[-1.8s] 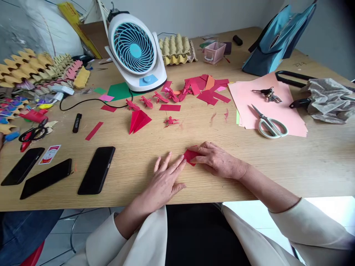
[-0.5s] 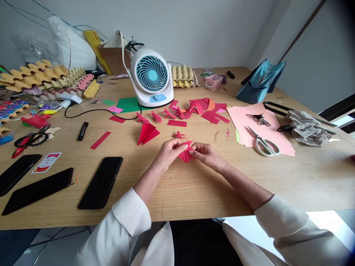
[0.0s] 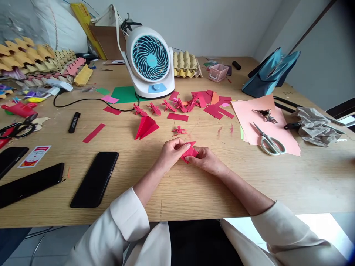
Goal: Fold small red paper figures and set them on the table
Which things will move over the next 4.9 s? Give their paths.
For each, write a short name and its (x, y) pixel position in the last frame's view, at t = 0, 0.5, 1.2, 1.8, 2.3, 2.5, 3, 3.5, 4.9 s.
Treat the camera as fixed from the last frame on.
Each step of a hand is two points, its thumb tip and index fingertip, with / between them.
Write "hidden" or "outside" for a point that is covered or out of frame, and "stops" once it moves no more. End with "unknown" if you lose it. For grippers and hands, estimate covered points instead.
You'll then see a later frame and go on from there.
small folded red paper: (190, 151) (188, 153) (190, 149) (190, 152) (192, 149) (191, 148) (192, 150) (190, 152) (197, 150)
left hand: (191, 145)/(186, 151) (189, 143)/(184, 149) (192, 148)/(186, 153) (195, 152)/(191, 154) (193, 152)/(191, 151) (191, 151)/(191, 150) (192, 153)/(189, 153) (193, 151)/(189, 152) (187, 151)/(199, 146)
right hand: (185, 158)/(190, 162) (185, 162)/(191, 165) (185, 159)/(192, 162) (194, 149)/(197, 152) (197, 145)/(200, 152) (197, 144)/(199, 152) (195, 147)/(197, 151) (195, 148)/(195, 150) (201, 142)/(201, 145)

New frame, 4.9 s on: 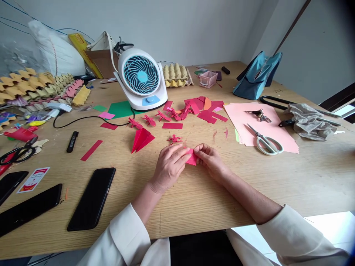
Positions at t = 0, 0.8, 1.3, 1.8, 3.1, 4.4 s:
small folded red paper: (191, 157) (183, 157) (186, 164) (190, 170) stops
left hand: (182, 160)/(193, 154) (182, 155)/(181, 153) (182, 163)/(182, 160) (188, 169)/(191, 168) (188, 173)/(193, 172) (188, 167)/(189, 170)
right hand: (194, 149)/(196, 152) (189, 159)/(191, 157) (195, 164)/(194, 166) (195, 166)/(194, 169) (198, 172)/(196, 174) (198, 167)/(198, 169)

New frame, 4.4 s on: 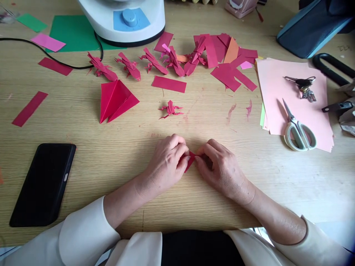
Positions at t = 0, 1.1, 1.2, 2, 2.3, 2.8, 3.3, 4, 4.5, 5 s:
small folded red paper: (190, 160) (191, 158) (189, 155) (188, 152) (188, 154) (189, 155) (188, 157) (186, 167) (192, 151) (186, 155)
left hand: (185, 155)/(186, 159) (183, 155)/(187, 155) (183, 155)/(188, 155) (182, 154)/(188, 152) (184, 154)/(190, 151) (183, 154)/(190, 151) (180, 154)/(190, 151) (186, 158)/(187, 157) (198, 144)/(195, 142) (196, 149)/(190, 145)
right hand: (200, 157)/(200, 161) (199, 155)/(199, 158) (199, 155)/(200, 158) (195, 157)/(190, 158) (199, 163)/(186, 160) (202, 168)/(185, 160) (204, 171)/(190, 160) (220, 166)/(209, 165) (203, 155)/(199, 150) (190, 153)/(194, 157)

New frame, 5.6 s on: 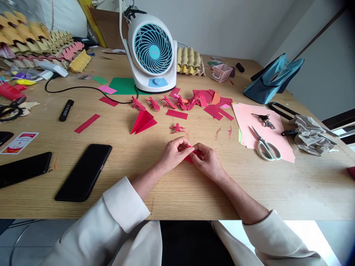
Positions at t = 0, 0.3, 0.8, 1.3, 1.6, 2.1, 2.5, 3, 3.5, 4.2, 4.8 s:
left hand: (195, 148)/(190, 150) (194, 147)/(189, 150) (192, 143)/(186, 149) (193, 147)/(187, 151) (190, 144)/(186, 150) (188, 142)/(192, 142) (191, 146)/(192, 144) (194, 147)/(195, 148) (195, 147)/(190, 148) (194, 148)/(191, 149) (195, 146)/(190, 144)
right hand: (191, 153)/(190, 155) (190, 153)/(193, 156) (189, 152)/(192, 155) (188, 152)/(192, 155) (188, 151)/(192, 155) (193, 146)/(195, 153) (193, 147)/(192, 150) (193, 150)/(194, 153) (194, 148)/(195, 150) (195, 146)/(196, 148) (196, 144)/(197, 146)

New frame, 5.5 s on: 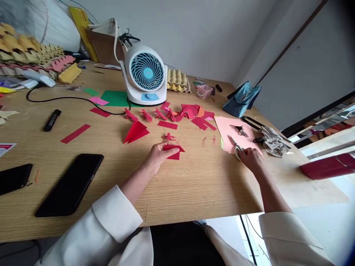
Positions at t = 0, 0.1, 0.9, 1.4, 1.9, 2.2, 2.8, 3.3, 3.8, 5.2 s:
small folded red paper: (174, 151) (173, 150) (165, 145) (165, 146) (165, 146) (165, 147) (165, 146) (166, 144) (171, 147) (178, 154)
white-handled scissors: (231, 147) (230, 147) (190, 165) (189, 165) (189, 165) (189, 165) (189, 166) (198, 153) (240, 149) (236, 150)
left hand: (181, 149)/(178, 146) (180, 148)/(178, 144) (173, 142)/(172, 143) (173, 143)/(172, 144) (174, 143)/(172, 144) (173, 143)/(172, 144) (173, 143)/(171, 145) (173, 141)/(171, 142) (177, 143)/(174, 140) (182, 150)/(179, 155)

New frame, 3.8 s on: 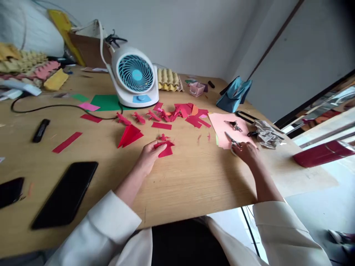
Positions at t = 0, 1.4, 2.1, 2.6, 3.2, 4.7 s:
small folded red paper: (165, 149) (171, 155) (172, 155) (172, 155) (172, 155) (174, 159)
left hand: (169, 144)/(167, 141) (176, 151)/(174, 156) (172, 148)/(170, 151) (170, 146)/(173, 148) (174, 150)/(173, 149) (173, 151)/(171, 153)
right hand: (234, 146)/(239, 147) (173, 146)/(176, 151) (168, 154)/(173, 155) (171, 151)/(174, 155) stops

